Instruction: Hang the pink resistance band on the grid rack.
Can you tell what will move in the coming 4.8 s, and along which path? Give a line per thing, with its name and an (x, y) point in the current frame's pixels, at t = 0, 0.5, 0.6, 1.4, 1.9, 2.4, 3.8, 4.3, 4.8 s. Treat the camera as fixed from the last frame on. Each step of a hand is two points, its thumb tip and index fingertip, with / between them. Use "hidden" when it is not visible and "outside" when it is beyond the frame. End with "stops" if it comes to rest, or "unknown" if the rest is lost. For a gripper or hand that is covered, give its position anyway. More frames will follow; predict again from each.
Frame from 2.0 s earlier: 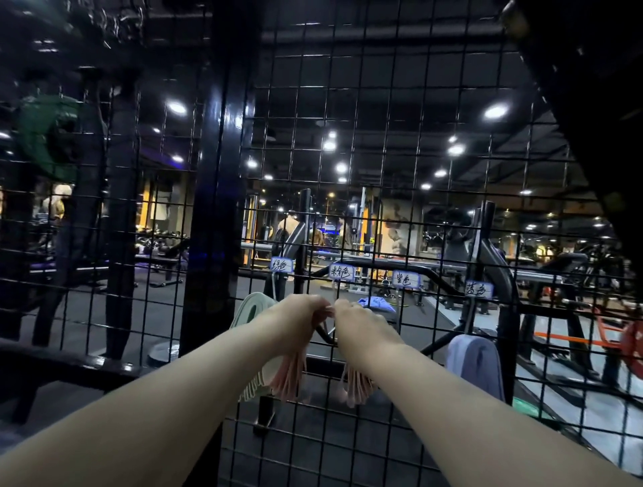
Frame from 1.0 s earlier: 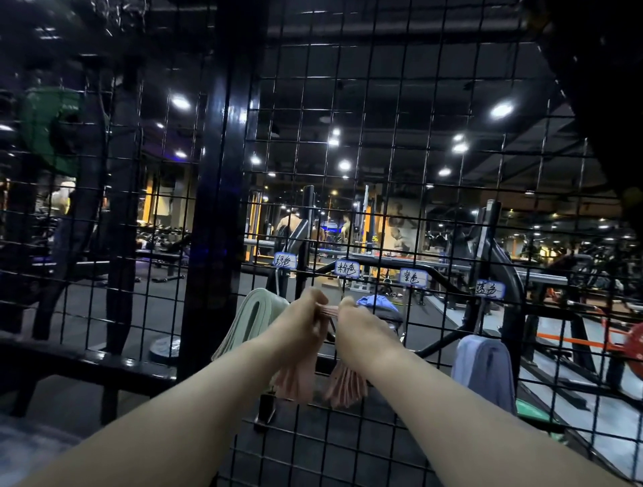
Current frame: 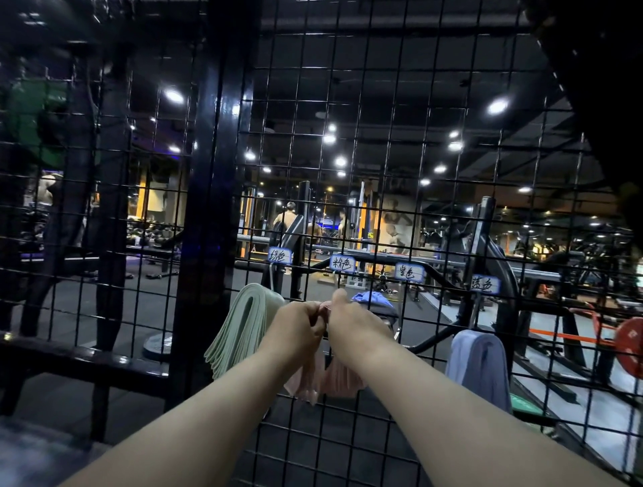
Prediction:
pink resistance band bundle: (323, 353) (319, 362) (319, 361) (318, 360) (321, 368) (320, 369) (329, 358) (323, 356) (322, 358)
left hand: (323, 311)/(328, 324) (323, 310)/(327, 325) (323, 309)/(329, 320) (318, 311)/(327, 316) (320, 319)/(327, 326) (325, 317)/(329, 326) (330, 353)/(334, 333) (322, 322)/(343, 331) (323, 323)/(340, 327)
right hand: (346, 319)/(337, 307) (338, 323)/(339, 301) (340, 324)/(339, 300) (334, 304)/(334, 293) (340, 329)/(338, 305) (341, 323)/(343, 305) (323, 342)/(337, 342) (330, 324)/(351, 320) (322, 315)/(336, 316)

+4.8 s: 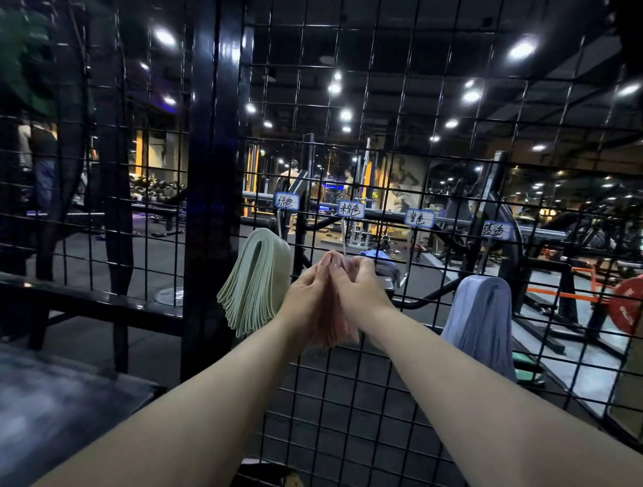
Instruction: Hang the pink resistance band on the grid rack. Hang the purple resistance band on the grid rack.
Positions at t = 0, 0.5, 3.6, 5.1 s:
pink resistance band bundle: (331, 298) (331, 301) (323, 312) (323, 312)
left hand: (332, 265)/(349, 271) (323, 291)/(338, 285) outside outside
right hand: (331, 258)/(344, 261) (322, 277)/(343, 265) outside outside

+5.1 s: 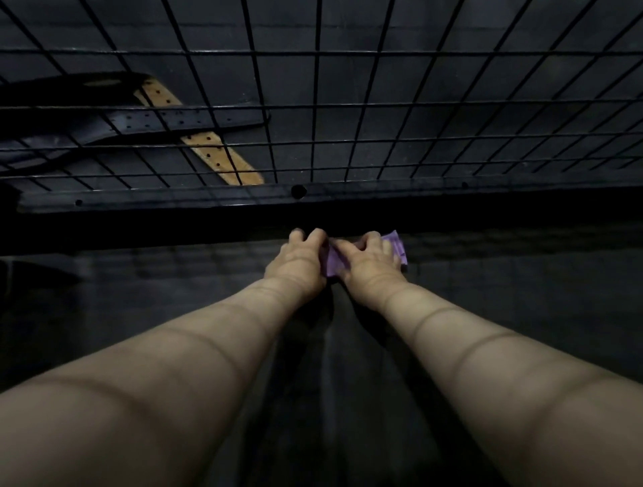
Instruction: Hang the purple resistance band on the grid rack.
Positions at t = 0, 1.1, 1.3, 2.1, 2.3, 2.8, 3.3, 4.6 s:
purple resistance band bundle: (347, 254) (371, 247) hidden hidden hidden hidden hidden hidden
left hand: (328, 278)/(324, 243) (359, 294)/(377, 219) unknown
right hand: (337, 263)/(332, 235) (383, 243)/(387, 232) unknown

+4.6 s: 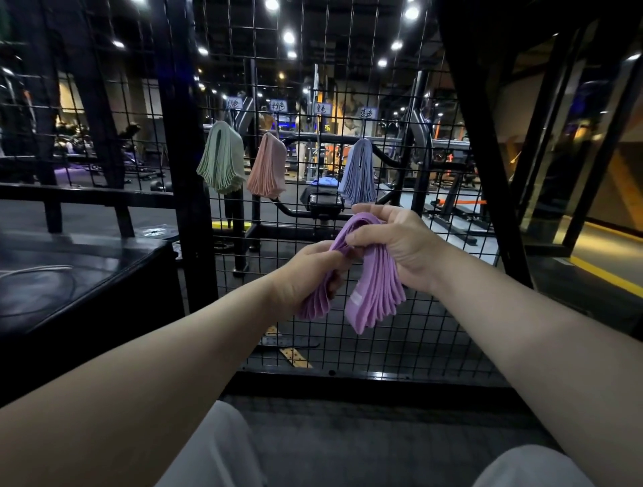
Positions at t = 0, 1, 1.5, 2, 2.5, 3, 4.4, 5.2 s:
purple resistance band bundle: (360, 271) (357, 269) (357, 262) (362, 261) (353, 245) (325, 225) (305, 195) (306, 170)
left hand: (349, 269)/(354, 263) (352, 231)/(367, 204) (356, 207)/(356, 178) (366, 196)/(375, 186) (344, 191)/(344, 182) (324, 176)/(324, 174) (301, 165)/(305, 160) (293, 142)/(297, 140)
right hand: (346, 242)/(348, 214) (342, 228)/(346, 204) (340, 211)/(347, 186) (349, 201)/(361, 183) (348, 180)/(361, 167) (333, 174)/(326, 157) (304, 172)/(308, 167) (303, 136)/(314, 141)

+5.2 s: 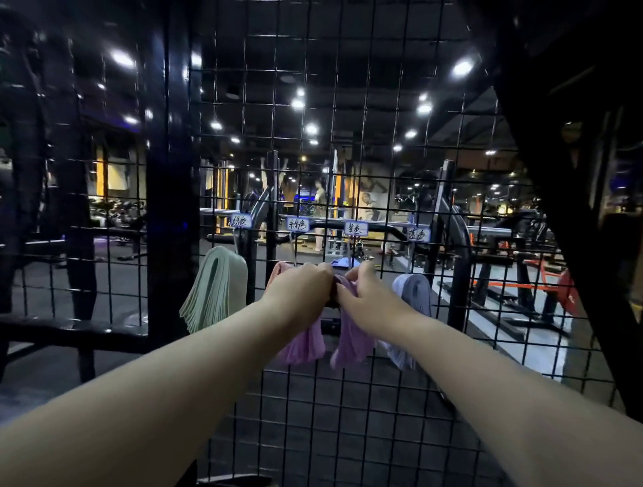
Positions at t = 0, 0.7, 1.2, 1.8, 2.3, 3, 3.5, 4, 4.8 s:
purple resistance band bundle: (334, 323) (345, 309) (342, 319) (340, 325) (342, 319) (342, 309) (341, 316) stops
left hand: (316, 279)/(321, 275) (327, 264)/(326, 266) (337, 274)/(338, 267) (336, 288)/(335, 286) (344, 293)/(341, 289) (335, 322)/(337, 313) (330, 350)/(335, 347) (316, 342)/(331, 348) (334, 349)/(331, 348)
right hand: (331, 278)/(346, 280) (346, 267)/(360, 264) (354, 286)/(361, 281) (353, 287)/(355, 286) (341, 289)/(353, 288) (343, 307)/(357, 293) (348, 360)/(346, 357) (350, 343)/(341, 348) (347, 349)/(334, 355)

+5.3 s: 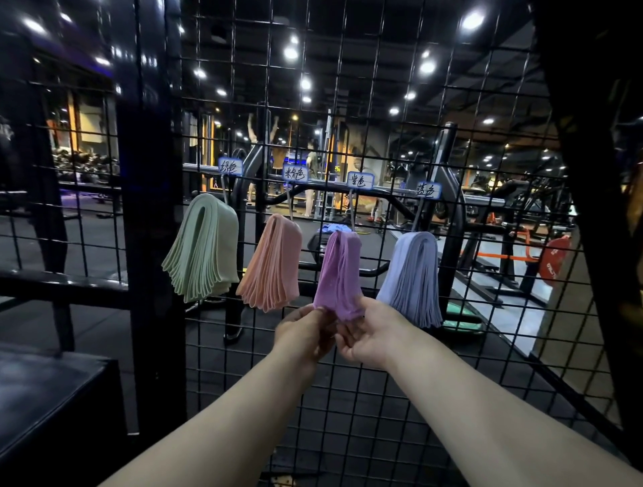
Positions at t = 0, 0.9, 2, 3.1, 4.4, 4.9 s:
left hand: (329, 314)/(326, 311) (334, 325)/(342, 319) (333, 241)/(333, 242) (334, 241)/(331, 243) (333, 249)/(338, 239) (348, 242)/(347, 224)
right hand: (343, 296)/(333, 307) (365, 309)/(350, 302) (347, 236)/(359, 238) (347, 236)/(361, 232) (337, 240)/(359, 232) (354, 238)/(356, 230)

